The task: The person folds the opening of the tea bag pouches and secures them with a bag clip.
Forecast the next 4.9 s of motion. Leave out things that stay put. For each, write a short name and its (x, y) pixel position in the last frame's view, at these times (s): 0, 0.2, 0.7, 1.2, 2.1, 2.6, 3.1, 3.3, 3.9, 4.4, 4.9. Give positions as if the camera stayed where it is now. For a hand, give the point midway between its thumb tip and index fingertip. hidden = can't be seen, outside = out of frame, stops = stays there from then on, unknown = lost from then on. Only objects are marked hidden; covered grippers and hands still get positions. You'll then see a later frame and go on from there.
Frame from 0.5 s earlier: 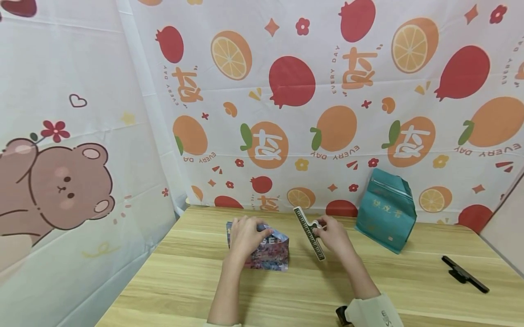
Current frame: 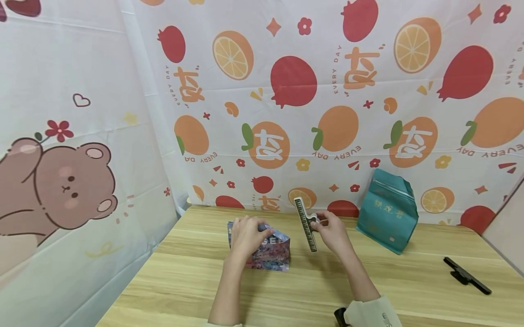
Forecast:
white piano-key bag clip: (307, 224) (305, 219) (299, 215) (296, 213) (291, 212) (284, 217) (276, 226) stops
left hand: (258, 231) (258, 231) (257, 232) (257, 231) (257, 233) (257, 234) (257, 233) (257, 233) (247, 230) stops
right hand: (300, 220) (299, 215) (293, 212) (291, 211) (285, 211) (278, 215) (271, 223) (272, 224) (271, 225) stops

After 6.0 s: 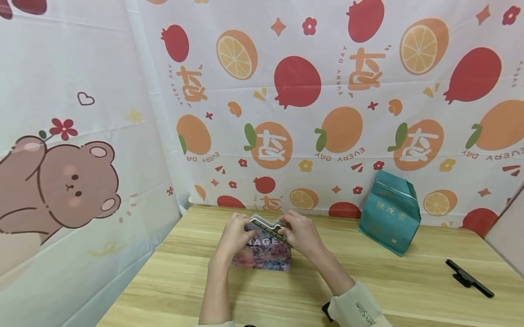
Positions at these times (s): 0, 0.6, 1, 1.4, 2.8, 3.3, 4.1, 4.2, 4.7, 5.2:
left hand: (243, 235) (244, 233) (244, 229) (234, 226) (222, 223) (236, 206) (299, 220) (307, 224) (325, 235) (333, 238)
right hand: (264, 229) (265, 231) (266, 232) (270, 235) (267, 233) (296, 226) (374, 214) (386, 214) (404, 218) (405, 217)

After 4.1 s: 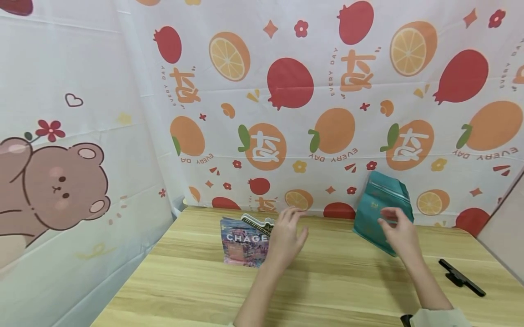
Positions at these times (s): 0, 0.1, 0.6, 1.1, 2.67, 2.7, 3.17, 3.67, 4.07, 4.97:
teal tea pouch: (381, 211) (381, 211) (385, 215) (384, 214) (383, 223) (384, 223) (384, 223) (380, 224) (376, 226) (369, 230)
left hand: (294, 222) (302, 226) (320, 237) (328, 240) (344, 227) (344, 227) (348, 230) (346, 232) (343, 230) (334, 232)
right hand: (368, 215) (380, 214) (398, 218) (400, 218) (398, 226) (398, 226) (397, 227) (392, 226) (386, 227) (375, 231)

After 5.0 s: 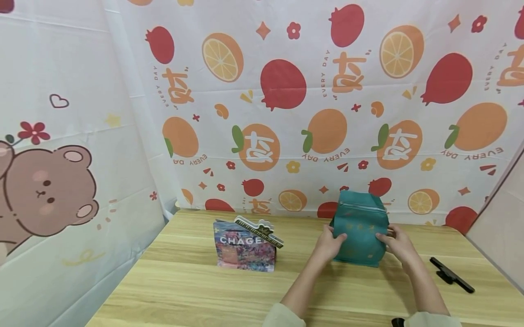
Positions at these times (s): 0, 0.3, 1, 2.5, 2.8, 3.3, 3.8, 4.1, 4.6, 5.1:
teal tea pouch: (360, 230) (356, 231) (349, 234) (336, 240) (333, 239) (329, 240) (330, 240) (330, 240) (333, 240) (336, 246)
left hand: (327, 232) (323, 233) (314, 237) (299, 243) (296, 242) (292, 244) (292, 241) (295, 223) (309, 203) (332, 208)
right hand: (367, 230) (363, 232) (358, 236) (344, 241) (341, 240) (338, 241) (338, 238) (343, 230) (341, 217) (340, 219)

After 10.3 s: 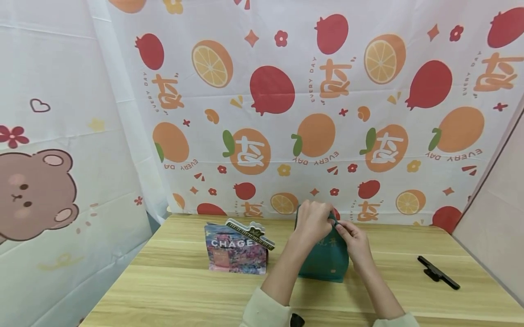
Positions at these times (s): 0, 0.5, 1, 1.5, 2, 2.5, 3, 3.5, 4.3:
right hand: (322, 224) (323, 225) (323, 228) (328, 234) (332, 241) (331, 241) (330, 238) (323, 228) (321, 226)

